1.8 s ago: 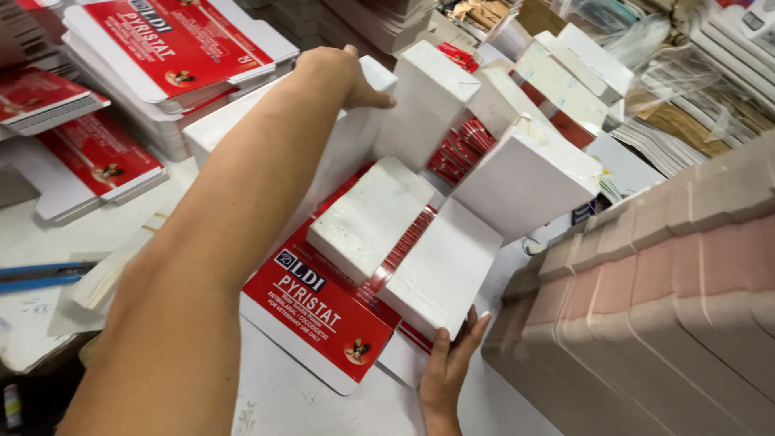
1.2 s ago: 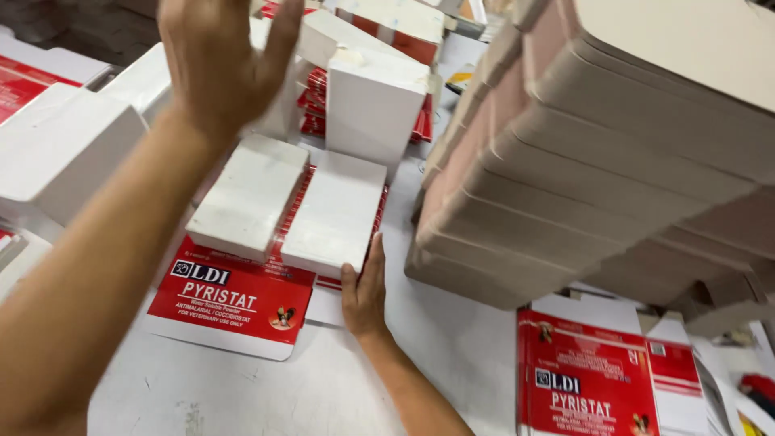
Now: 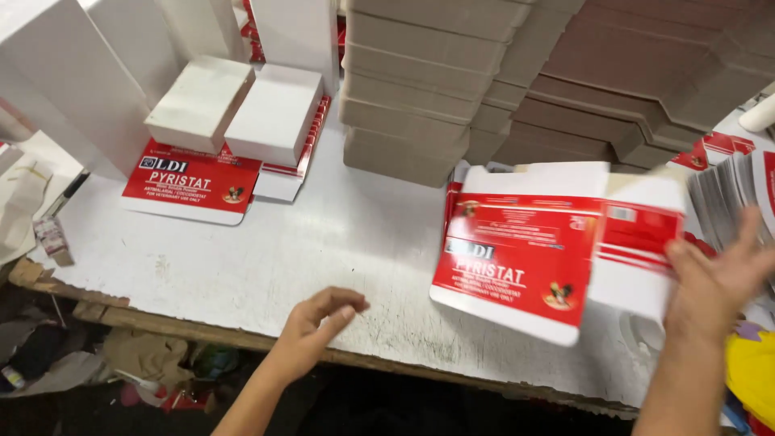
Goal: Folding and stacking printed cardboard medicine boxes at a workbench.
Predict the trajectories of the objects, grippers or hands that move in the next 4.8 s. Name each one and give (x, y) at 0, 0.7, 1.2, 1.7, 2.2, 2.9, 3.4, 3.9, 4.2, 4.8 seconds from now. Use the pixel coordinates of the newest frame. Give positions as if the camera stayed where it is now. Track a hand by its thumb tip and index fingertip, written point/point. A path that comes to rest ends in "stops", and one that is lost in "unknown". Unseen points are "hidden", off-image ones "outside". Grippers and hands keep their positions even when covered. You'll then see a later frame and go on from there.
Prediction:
red and white Pyristat carton: (539, 248) (454, 406) (401, 400) (409, 386) (408, 389) (406, 389) (405, 384) (436, 412) (443, 423) (408, 397)
left hand: (350, 311)/(361, 303) (377, 342)/(371, 321) (342, 317)/(347, 315) (371, 329)/(367, 295) (396, 359)/(374, 306) (396, 356)/(365, 302) (392, 353)/(359, 306) (385, 322)/(394, 301) (401, 331)/(407, 320) (393, 341)/(378, 305)
right hand: (662, 249)/(739, 220) (566, 392)/(557, 350) (524, 370)/(515, 332) (511, 366)/(550, 325) (530, 374)/(537, 334) (413, 338)/(402, 304) (451, 334)/(458, 301) (534, 345)/(571, 312) (514, 361)/(545, 318) (435, 317)/(451, 282)

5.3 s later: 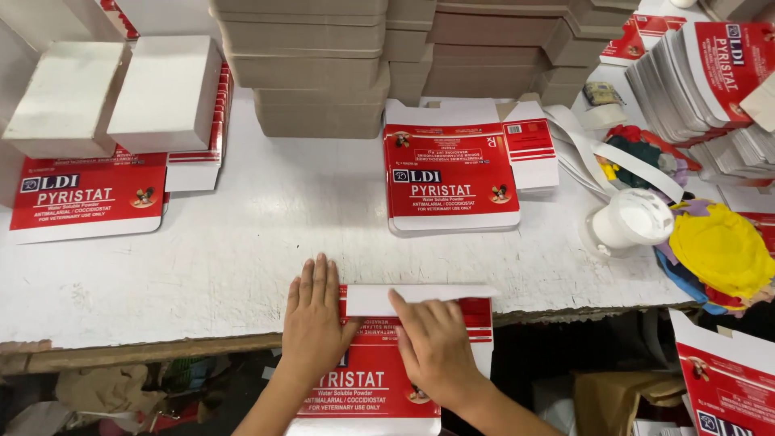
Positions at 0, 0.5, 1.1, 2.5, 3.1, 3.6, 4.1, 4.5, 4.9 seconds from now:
red and white Pyristat carton: (460, 167) (460, 167) (460, 167) (359, 350) (382, 361) (343, 357) (371, 340) (376, 333) (381, 329)
left hand: (366, 310)/(328, 262) (367, 304)/(328, 259) (381, 312)/(355, 268) (274, 274)/(290, 275) (292, 263)/(316, 284) (253, 260)/(279, 264) (331, 306)/(299, 260) (354, 319)/(301, 263) (353, 316)/(302, 261)
right hand: (397, 326)/(397, 286) (492, 271)/(494, 240) (458, 261)/(453, 228) (474, 277)/(486, 233) (483, 281)/(458, 253) (452, 295)/(448, 259) (460, 290)/(482, 236) (465, 292)/(483, 245) (603, 232)/(654, 201)

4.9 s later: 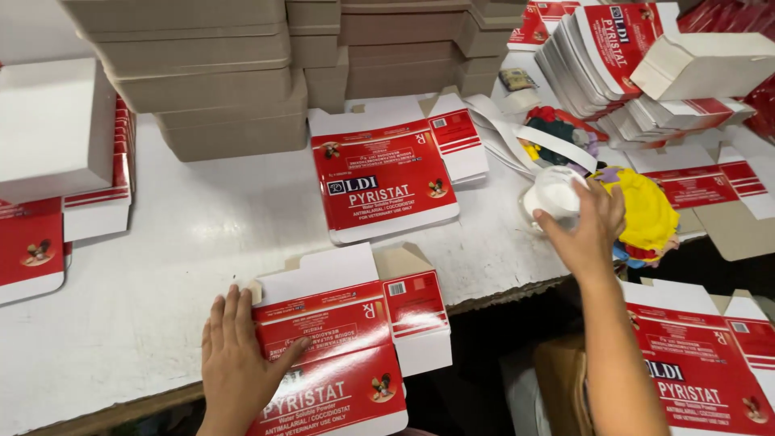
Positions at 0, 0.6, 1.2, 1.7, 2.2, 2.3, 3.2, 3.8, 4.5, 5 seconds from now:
red and white Pyristat carton: (337, 351) (335, 351) (334, 356) (334, 355) (326, 362) (326, 361) (363, 364) (326, 368) (343, 380) (320, 362)
left hand: (307, 342)/(243, 293) (303, 343)/(243, 296) (306, 344)/(248, 304) (306, 344)/(248, 307) (301, 343)/(236, 312) (301, 344)/(237, 312) (281, 312)/(280, 301) (316, 320)/(249, 278) (322, 346)/(251, 282) (296, 290)/(255, 273)
right hand: (536, 218)/(576, 183) (535, 219)/(556, 195) (471, 263)/(456, 244) (444, 256)/(422, 247) (281, 313)/(254, 298) (280, 311)/(255, 297) (416, 260)/(414, 225) (337, 296)/(328, 257) (438, 272)/(439, 235) (390, 265)/(391, 230)

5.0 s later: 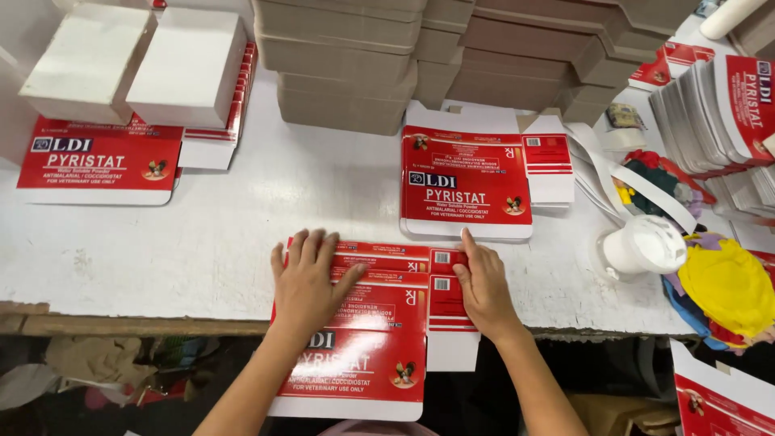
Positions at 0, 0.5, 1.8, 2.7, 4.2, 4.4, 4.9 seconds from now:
red and white Pyristat carton: (366, 342) (367, 342) hidden hidden hidden hidden (378, 259)
red and white Pyristat carton: (476, 173) (476, 173) (352, 323) (360, 360) (362, 341) (351, 339) (417, 348)
left hand: (362, 267)/(328, 242) (383, 313)/(400, 284) (271, 270)/(292, 270) (295, 292)/(299, 276) (350, 313)/(305, 271) (342, 312)/(302, 281) (359, 271)/(364, 250)
right hand: (456, 268)/(465, 233) (469, 252)/(476, 216) (480, 296)/(507, 237) (470, 305)/(488, 253) (363, 291)/(352, 264) (428, 280)/(445, 240) (501, 266)/(524, 229)

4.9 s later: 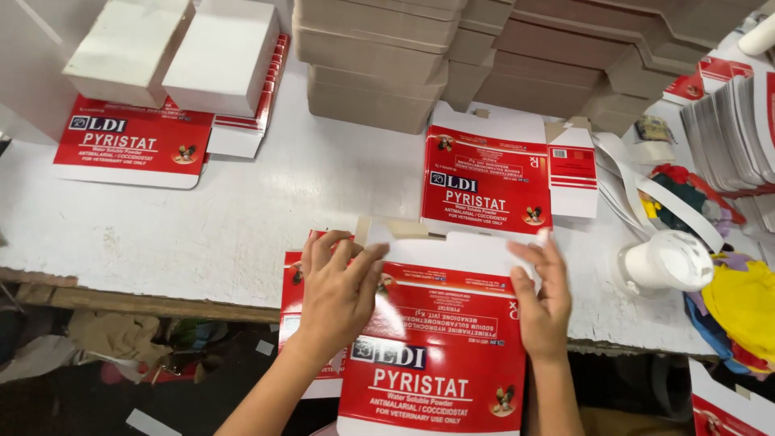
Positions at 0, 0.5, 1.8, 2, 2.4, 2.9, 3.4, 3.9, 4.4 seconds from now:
red and white Pyristat carton: (436, 342) (375, 340) (382, 327) (382, 329) (367, 337) (288, 338) stops
red and white Pyristat carton: (499, 177) (499, 177) (499, 177) (499, 177) (500, 175) (404, 307) (354, 329) (445, 337) (381, 318)
left hand: (376, 263)/(382, 242) (338, 273)/(319, 244) (374, 275)/(336, 253) (389, 287)/(343, 228) (386, 296)/(389, 285) (335, 275)/(350, 283) (274, 270)/(292, 258) (364, 261)/(351, 273) (324, 280)/(306, 238)
right hand: (518, 266)/(544, 230) (401, 245)/(402, 211) (478, 265)/(487, 241) (484, 254)/(501, 218) (538, 218)/(540, 184) (518, 277)/(539, 237) (487, 291)/(512, 242) (502, 300)/(474, 273) (480, 291)/(507, 243)

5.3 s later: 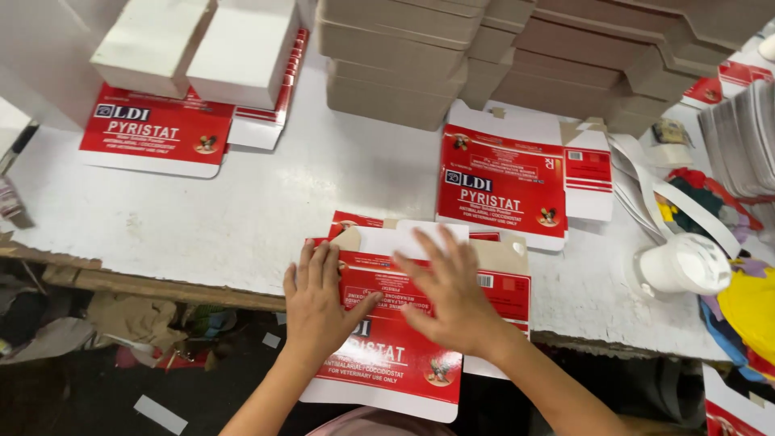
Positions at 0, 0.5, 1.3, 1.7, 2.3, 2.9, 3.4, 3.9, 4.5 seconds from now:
red and white Pyristat carton: (400, 321) (400, 318) (419, 333) (442, 345) (389, 317) (386, 332) (399, 330) (383, 328) (384, 320)
left hand: (379, 296)/(330, 247) (374, 296)/(332, 248) (365, 274)/(372, 235) (390, 269)/(394, 257) (387, 282)/(334, 227) (381, 298)/(340, 227) (399, 299)/(346, 227) (390, 276)/(342, 241) (390, 274)/(345, 225)
right hand: (406, 307)/(399, 254) (370, 269)/(354, 235) (524, 267)/(571, 223) (533, 280)/(548, 246) (429, 231)/(425, 195) (444, 321)/(439, 280) (541, 286)/(544, 257) (491, 265)/(495, 236) (484, 287)/(509, 245)

